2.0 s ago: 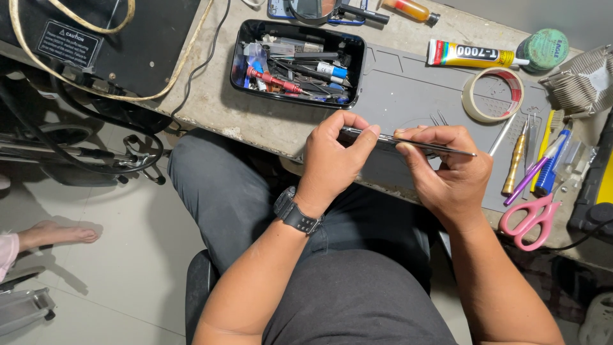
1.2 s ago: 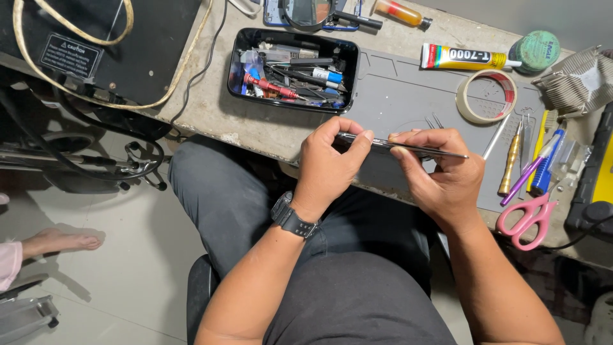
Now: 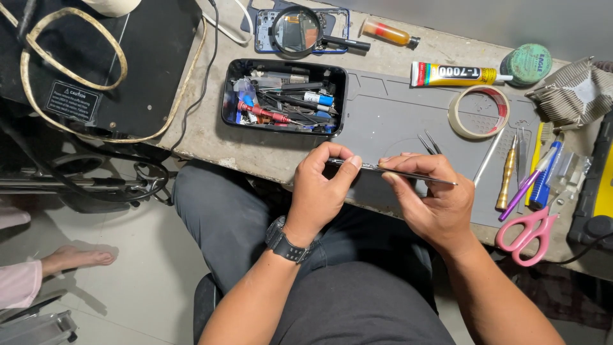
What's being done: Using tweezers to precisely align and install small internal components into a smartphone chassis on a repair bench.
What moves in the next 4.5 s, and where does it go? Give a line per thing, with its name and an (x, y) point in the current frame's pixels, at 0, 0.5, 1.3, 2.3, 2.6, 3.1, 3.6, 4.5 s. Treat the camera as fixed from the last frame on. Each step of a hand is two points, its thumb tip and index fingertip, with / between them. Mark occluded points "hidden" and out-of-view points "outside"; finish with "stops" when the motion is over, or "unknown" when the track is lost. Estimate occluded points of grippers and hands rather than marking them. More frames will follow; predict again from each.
silver metal tweezers: (410, 174) (410, 175) (412, 173) (410, 174) (410, 174) (411, 174) (413, 174) (423, 168)
left hand: (358, 158)/(353, 159) (358, 158)/(353, 159) (357, 155)/(354, 155) (350, 145)/(361, 154) stops
right hand: (385, 171)/(399, 171) (385, 171)/(401, 172) (389, 169)/(404, 170) (387, 171)/(403, 170) (387, 170)/(403, 169) (387, 170)/(403, 171) (384, 172)/(401, 171) (399, 169)/(414, 163)

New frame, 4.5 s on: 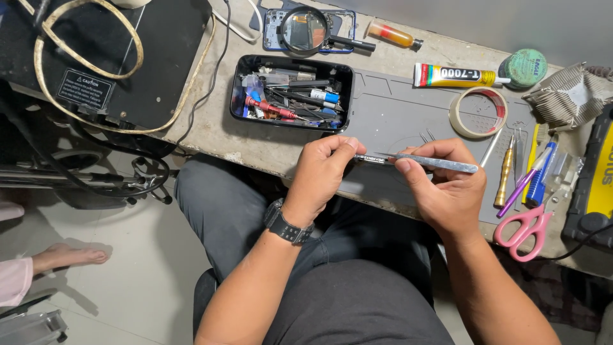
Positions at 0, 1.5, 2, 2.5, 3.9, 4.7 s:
silver metal tweezers: (427, 161) (420, 171) (420, 171) (420, 169) (417, 166) (439, 165)
left hand: (356, 141)/(366, 146) (345, 135)/(357, 139) (345, 134)/(356, 141) (344, 135)/(356, 140) (347, 147)/(350, 137) (346, 153)/(349, 143)
right hand: (404, 163)/(418, 157) (393, 168)/(406, 166) (395, 168)/(408, 167) (395, 167)/(408, 164) (394, 166)/(407, 161) (406, 161)/(421, 156)

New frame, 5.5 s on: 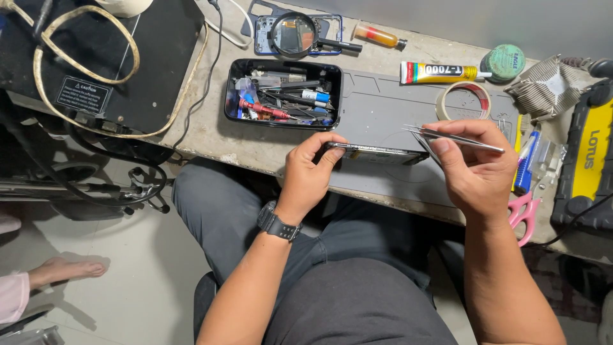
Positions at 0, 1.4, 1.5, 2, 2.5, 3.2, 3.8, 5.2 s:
silver metal tweezers: (454, 139) (409, 156) (409, 156) (408, 157) (409, 155) (416, 150) (411, 146) (406, 150)
left hand: (340, 149)/(344, 143) (341, 148)/(345, 139) (341, 148)/(344, 139) (340, 149)/(345, 141) (341, 149)/(345, 141) (347, 151)/(349, 135) (351, 137)/(363, 132) (353, 144)/(363, 138)
right hand: (440, 138)/(444, 131) (388, 154)/(399, 153) (388, 154)/(399, 152) (387, 154)/(398, 152) (389, 153)/(399, 151) (396, 150)/(407, 141) (389, 149)/(403, 138) (385, 151)/(397, 140)

